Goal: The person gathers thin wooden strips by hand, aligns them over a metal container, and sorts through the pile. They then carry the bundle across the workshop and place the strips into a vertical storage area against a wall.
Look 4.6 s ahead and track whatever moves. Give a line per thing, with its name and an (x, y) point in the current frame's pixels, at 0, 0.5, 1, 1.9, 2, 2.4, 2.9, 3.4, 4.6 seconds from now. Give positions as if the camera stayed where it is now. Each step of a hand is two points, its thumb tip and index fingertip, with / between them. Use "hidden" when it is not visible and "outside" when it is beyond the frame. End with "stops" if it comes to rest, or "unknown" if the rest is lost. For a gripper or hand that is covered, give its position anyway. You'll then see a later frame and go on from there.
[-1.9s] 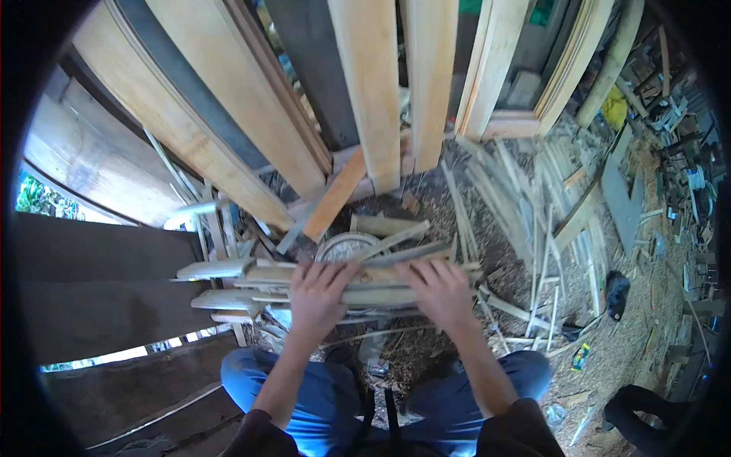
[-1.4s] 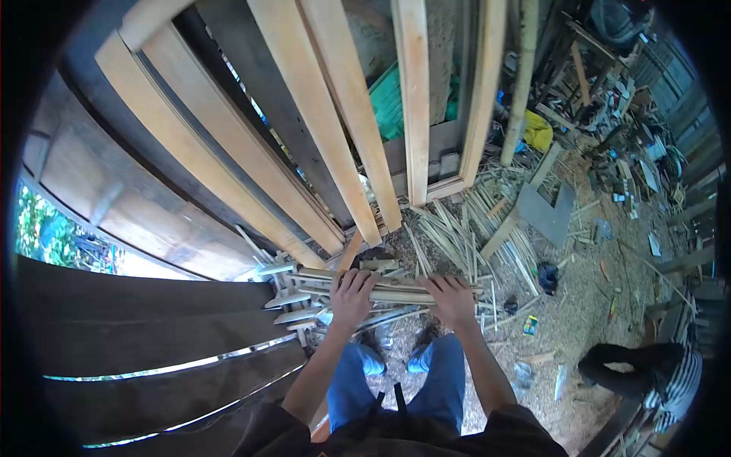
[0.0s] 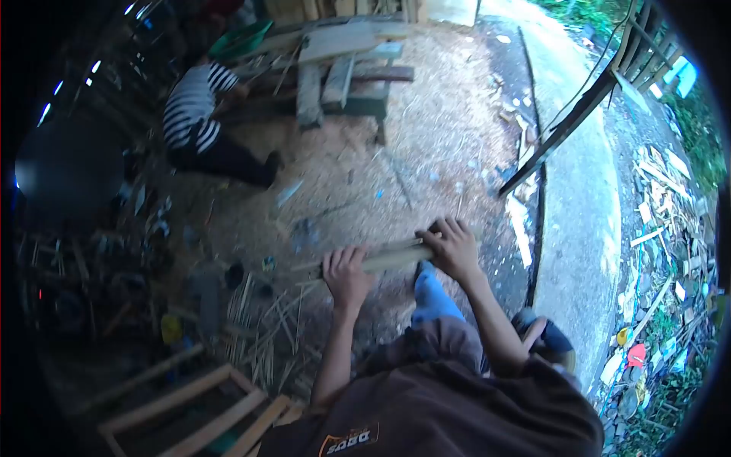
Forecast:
bundle of short wooden strips: (388, 256) (447, 156) (443, 66) (434, 5) (429, 2) outside outside outside (384, 12)
left hand: (370, 266)/(365, 246) (448, 132)/(446, 115) (441, 39)/(440, 29) outside outside outside outside outside outside
right hand: (426, 252)/(419, 235) (493, 126)/(489, 110) (472, 35)/(469, 27) outside outside outside outside outside outside

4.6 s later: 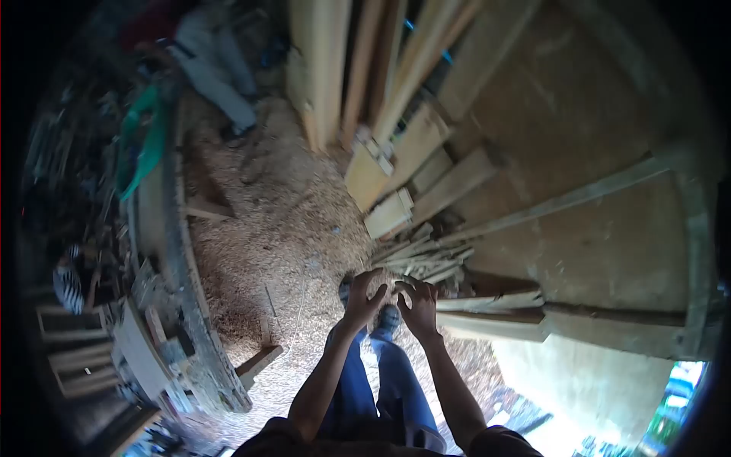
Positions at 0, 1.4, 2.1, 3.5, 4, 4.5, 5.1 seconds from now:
left hand: (385, 288)/(380, 270) outside (144, 447)/(144, 443) (94, 397)/(94, 395) (97, 396)/(98, 395) (108, 391)/(109, 391) (119, 377)/(116, 375)
right hand: (400, 297)/(398, 282) outside (142, 440)/(137, 436) (89, 383)/(88, 381) (93, 387)/(93, 384) (107, 381)/(106, 380) (117, 372)/(114, 371)

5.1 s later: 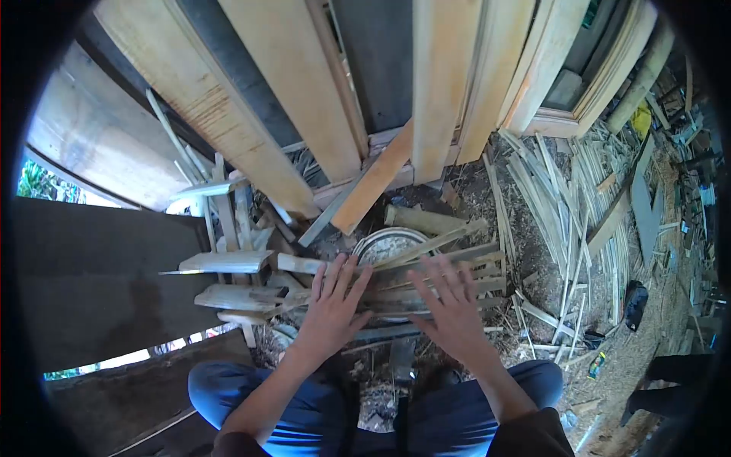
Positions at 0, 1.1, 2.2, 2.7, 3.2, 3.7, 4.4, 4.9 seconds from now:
bundle of long thin wooden strips: (394, 286) (392, 281) (357, 289) (354, 287) (378, 278) (378, 269) stops
left hand: (367, 313)/(369, 266) (376, 299)/(389, 264) (322, 335)/(318, 295) (338, 347)/(332, 298) (353, 306)/(372, 281) (350, 313)/(365, 285) (344, 341)/(343, 310) (326, 334)/(317, 302)
right hand: (417, 317)/(412, 273) (412, 290)/(401, 261) (381, 297)/(363, 274) (378, 308)/(364, 273) (397, 346)/(394, 312) (379, 367)/(384, 336) (391, 341)/(386, 314) (397, 346)/(390, 334)

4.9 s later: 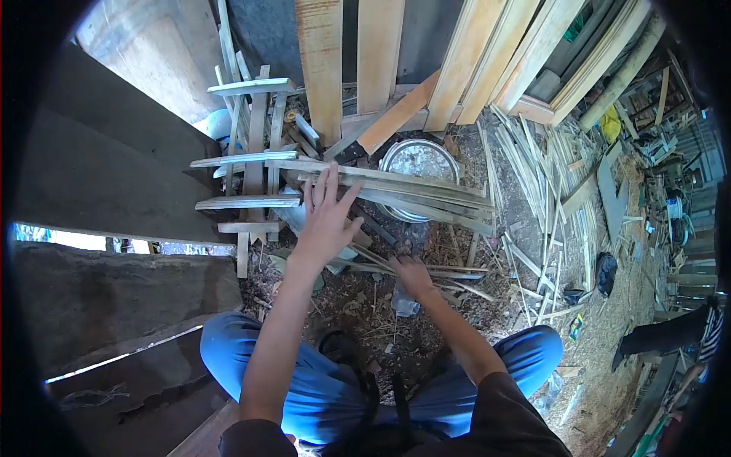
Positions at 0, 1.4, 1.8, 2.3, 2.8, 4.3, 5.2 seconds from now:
bundle of long thin wooden strips: (388, 192) (388, 192) (388, 192) (388, 192) (388, 192) (385, 198) (385, 211)
small bunch of thin wooden sticks: (405, 270) (469, 245) (475, 202) (480, 225) (486, 232) hidden hidden
left hand: (358, 220)/(358, 181) (453, 242)/(495, 223) (476, 251)/(467, 207) (473, 249)/(473, 226) (484, 255)/(482, 228) (373, 213)/(383, 159) (370, 208)/(386, 182)
right hand: (401, 275)/(395, 262) (488, 267)/(495, 245) (474, 249)/(494, 219) (456, 256)/(478, 216) (463, 256)/(479, 229) (408, 215)/(416, 167) (430, 224)/(421, 186)

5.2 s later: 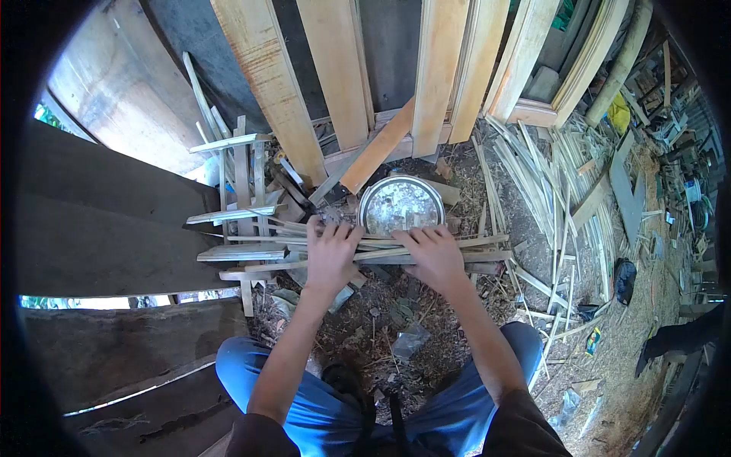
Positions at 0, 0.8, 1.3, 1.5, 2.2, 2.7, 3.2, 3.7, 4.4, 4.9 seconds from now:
bundle of long thin wooden strips: (377, 248) (383, 228) (385, 236) (386, 236) (394, 245) (396, 258) (395, 265) (408, 282) (463, 298) (442, 306)
left hand: (347, 259)/(359, 233) (352, 245)/(365, 202) (356, 255)/(375, 211) (357, 253)/(380, 214) (358, 255)/(373, 224) (362, 263)/(379, 242) (370, 270)/(386, 243) (374, 284)/(396, 261) (439, 299)/(476, 275) (433, 300)/(446, 283)
right hand: (412, 268)/(397, 231) (402, 256)/(404, 213) (404, 263)/(404, 233) (411, 260)/(409, 234) (414, 268)/(411, 234) (417, 272)/(415, 240) (428, 273)/(421, 247) (435, 301)/(432, 275) (473, 321)/(478, 283) (460, 324)/(461, 294)

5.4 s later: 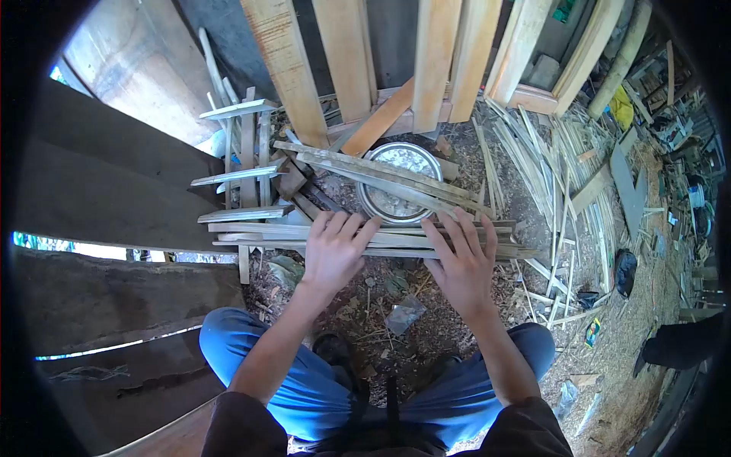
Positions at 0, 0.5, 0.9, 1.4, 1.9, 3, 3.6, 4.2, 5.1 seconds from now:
bundle of long thin wooden strips: (383, 240) (315, 237) (282, 220) (291, 218) (288, 216) (421, 233) (466, 261) (444, 277) (459, 279)
single thin grey wooden strip: hidden hidden hidden hidden hidden (478, 267) (516, 279) hidden hidden
left hand: (357, 246)/(376, 219) (308, 237)/(316, 207) (269, 234)/(273, 207) (277, 232)/(277, 208) (277, 230)/(275, 209) (404, 242)/(415, 218) (457, 290)/(453, 260) (427, 284)/(437, 266) (429, 269)/(467, 238)
right hand: (433, 260)/(426, 223) (379, 237)/(359, 205) (347, 263)/(337, 240) (353, 263)/(359, 230) (360, 256)/(366, 232) (522, 277)/(523, 268) (537, 281)/(540, 271) (480, 283)/(479, 251) (481, 308)/(486, 274)

